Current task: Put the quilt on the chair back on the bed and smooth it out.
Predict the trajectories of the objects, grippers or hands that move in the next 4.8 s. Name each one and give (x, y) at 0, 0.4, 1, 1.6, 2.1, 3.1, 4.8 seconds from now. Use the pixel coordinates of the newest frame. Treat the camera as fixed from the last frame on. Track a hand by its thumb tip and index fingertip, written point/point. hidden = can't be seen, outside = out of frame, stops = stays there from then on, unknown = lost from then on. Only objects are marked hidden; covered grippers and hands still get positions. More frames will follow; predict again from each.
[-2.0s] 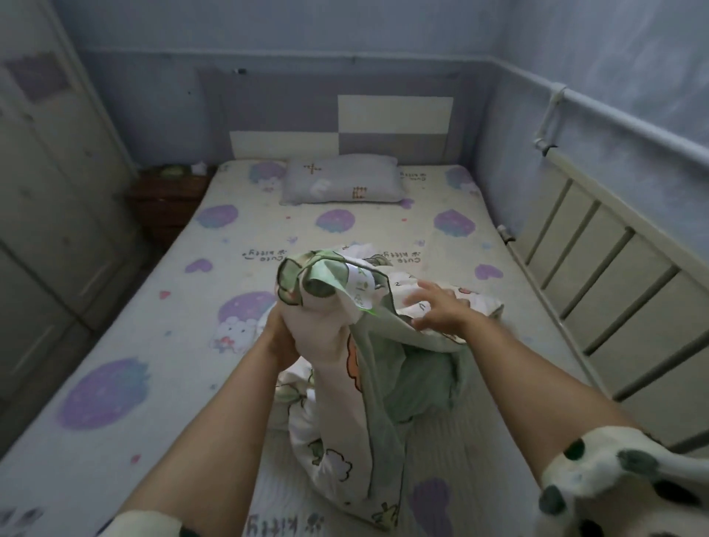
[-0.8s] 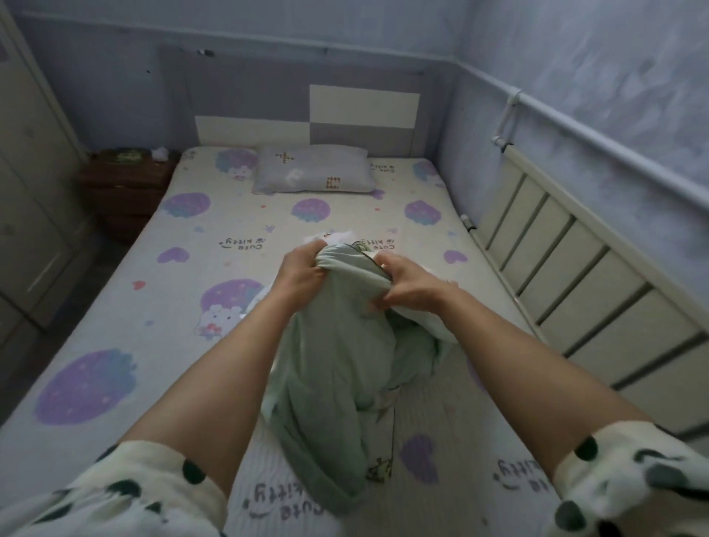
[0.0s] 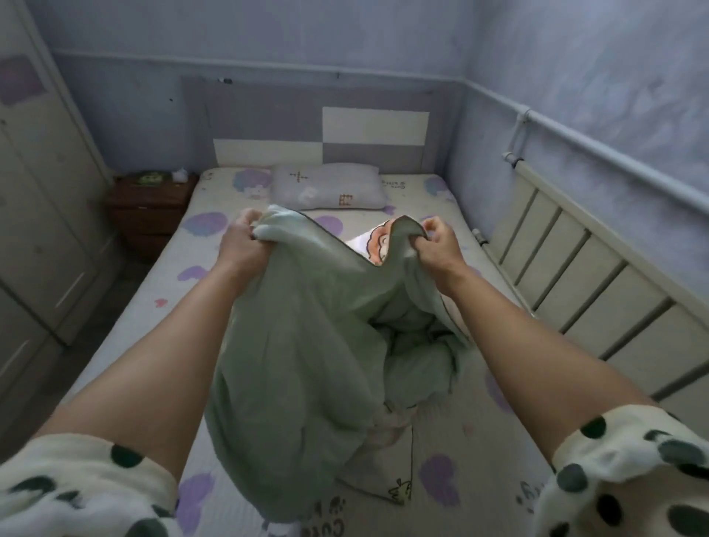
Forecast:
white animal-print quilt with green backing: (332, 354) (378, 353) (334, 333) (358, 334) (395, 326) (365, 258) (349, 354)
left hand: (276, 231)/(274, 218) (361, 250)/(367, 248) (258, 183)/(263, 174) (304, 219)/(306, 206) (371, 225)/(371, 215) (287, 110)/(265, 102) (320, 344)/(319, 342)
right hand: (411, 237)/(416, 231) (395, 211)/(401, 207) (402, 324)/(421, 289) (413, 177)/(398, 175) (437, 213)/(432, 193) (524, 135)/(521, 118) (386, 323)/(399, 318)

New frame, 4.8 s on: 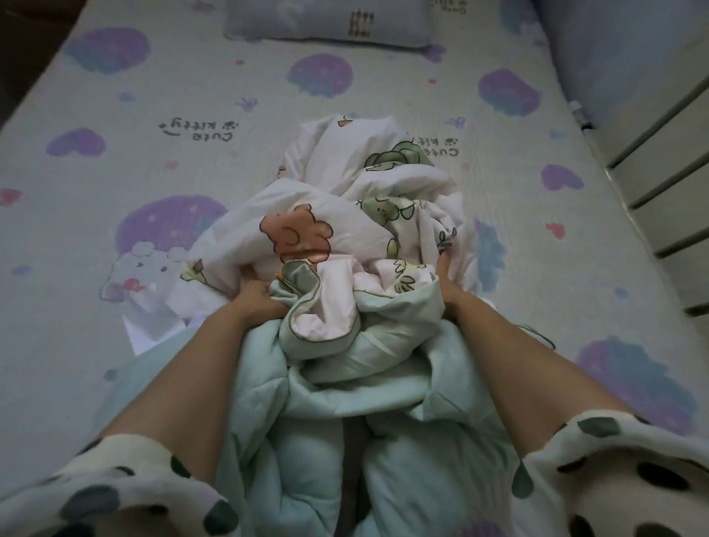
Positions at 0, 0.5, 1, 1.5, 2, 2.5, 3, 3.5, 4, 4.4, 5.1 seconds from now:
white animal-print quilt with green backing: (343, 327) (341, 314) outside (362, 36) (396, 133) (332, 334) (333, 303) (336, 303) (355, 361) (373, 367) (436, 349)
left hand: (289, 309)/(287, 303) (317, 319)/(312, 320) outside outside (77, 104)/(184, 72) (65, 455)/(133, 408) (258, 459)/(277, 378) (308, 428)/(321, 418) outside/(357, 524) (437, 532)/(466, 492) (566, 408)/(556, 360)
right hand: (419, 274)/(442, 262) (419, 294)/(439, 287) outside (529, 72)/(511, 55) (665, 181)/(637, 108) (559, 444)/(507, 401) (432, 494)/(401, 453) (407, 473)/(405, 456) outside outside (595, 508)/(571, 440)

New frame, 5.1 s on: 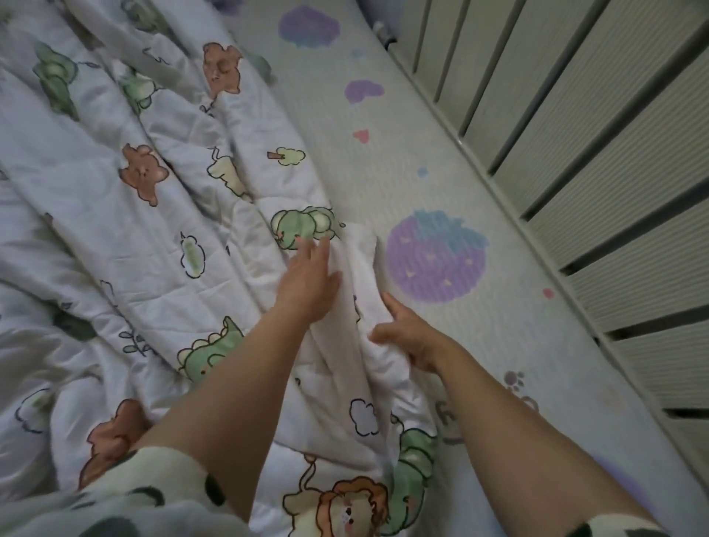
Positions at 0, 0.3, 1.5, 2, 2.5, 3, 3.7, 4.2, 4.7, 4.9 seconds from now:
white animal-print quilt with green backing: (177, 249) (185, 251) (79, 310) (291, 173) (344, 221) (344, 257) (402, 349) (283, 285) (283, 285) (198, 325)
left hand: (338, 269)/(323, 232) (301, 255)/(313, 217) (158, 326)/(164, 312) (414, 108)/(415, 111) (458, 277)/(445, 259) (469, 409)/(468, 363) outside (507, 434)/(521, 427) (207, 416)/(236, 389) (157, 463)/(168, 440)
right hand: (369, 339)/(361, 298) (385, 373)/(353, 339) (304, 364)/(316, 356) (622, 278)/(631, 266) (563, 347)/(574, 317) (564, 348)/(545, 333) outside (606, 437)/(576, 406) (302, 392)/(283, 382) (217, 454)/(213, 437)

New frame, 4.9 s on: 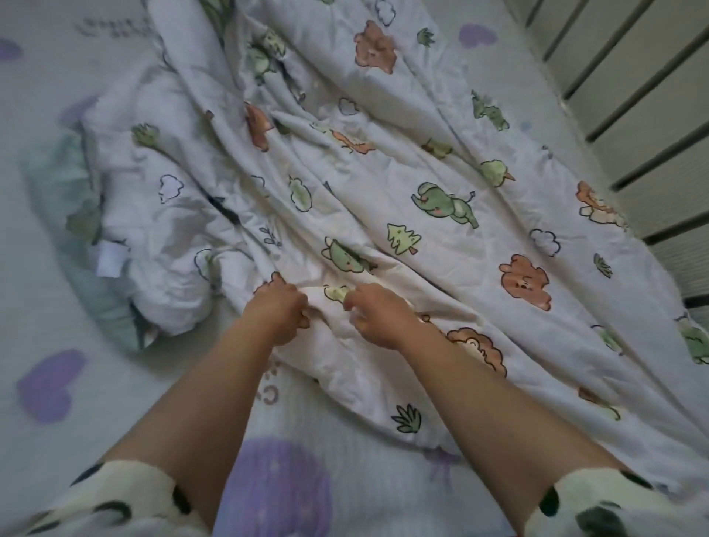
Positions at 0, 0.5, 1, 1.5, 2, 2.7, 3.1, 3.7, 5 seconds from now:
white animal-print quilt with green backing: (354, 210) (325, 230) (306, 324) (265, 354) (206, 320) (207, 265) (157, 278) outside outside
left hand: (302, 315)/(305, 304) (260, 348)/(269, 341) (234, 496)/(238, 483) outside/(212, 509) (31, 415)/(65, 380) (73, 275)/(57, 259) outside outside outside
right hand: (354, 315)/(346, 305) (327, 374)/(316, 353) (311, 527)/(300, 533) outside (125, 428)/(114, 417) (104, 360)/(113, 318) (102, 372)/(108, 349) outside outside

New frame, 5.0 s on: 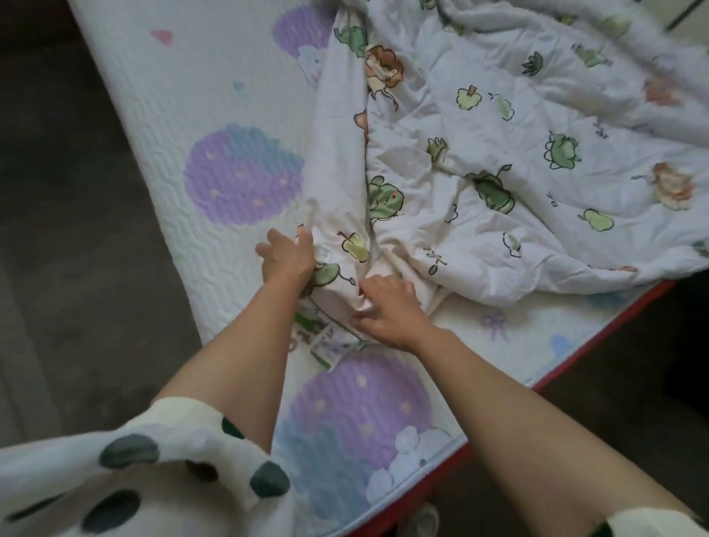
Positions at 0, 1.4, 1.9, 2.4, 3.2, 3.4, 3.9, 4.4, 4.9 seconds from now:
white animal-print quilt with green backing: (493, 144) (458, 260) (460, 277) (493, 308) (389, 143) (389, 143) (389, 143) (389, 143) outside
left hand: (302, 232)/(278, 241) (397, 494)/(378, 437) (354, 478)/(359, 466) (364, 517)/(362, 496) (638, 482)/(620, 472) (697, 406)/(674, 399) outside outside outside
right hand: (352, 315)/(359, 300) (464, 412)/(470, 407) (465, 430)/(466, 426) outside/(474, 522) outside outside outside outside outside

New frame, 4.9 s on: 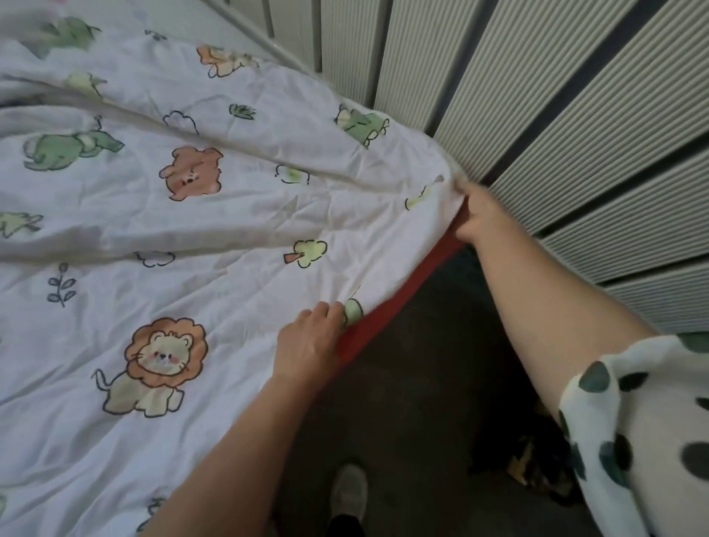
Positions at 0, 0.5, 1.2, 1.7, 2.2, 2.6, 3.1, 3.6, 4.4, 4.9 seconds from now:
white animal-print quilt with green backing: (155, 244) (174, 251) (141, 266) (32, 314) stops
left hand: (336, 331)/(337, 312) (352, 352)/(359, 330) (314, 366)/(300, 314) (252, 383)/(238, 331) outside outside unknown
right hand: (453, 180)/(443, 187) (486, 214)/(487, 215) (362, 269)/(360, 229) (290, 290)/(273, 252) (175, 525)/(184, 522) outside unknown

